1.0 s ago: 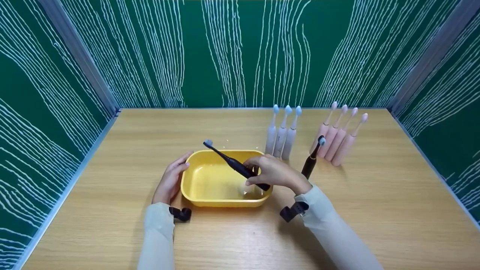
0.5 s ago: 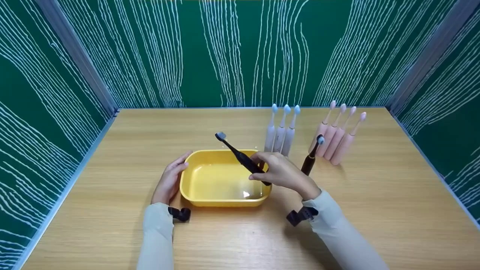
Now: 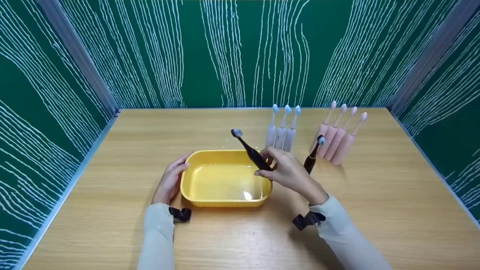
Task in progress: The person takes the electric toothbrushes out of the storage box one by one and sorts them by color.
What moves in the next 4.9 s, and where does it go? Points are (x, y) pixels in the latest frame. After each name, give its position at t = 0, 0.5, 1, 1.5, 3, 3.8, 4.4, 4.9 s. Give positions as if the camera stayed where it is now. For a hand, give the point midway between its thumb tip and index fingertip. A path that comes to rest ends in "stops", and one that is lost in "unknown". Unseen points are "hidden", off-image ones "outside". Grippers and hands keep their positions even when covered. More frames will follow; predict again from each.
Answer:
black electric toothbrush: (255, 157) (267, 158) (284, 158) (298, 160) (331, 165) (328, 166) stops
right hand: (266, 165) (277, 166) (292, 165) (304, 166) (327, 165) (324, 167) stops

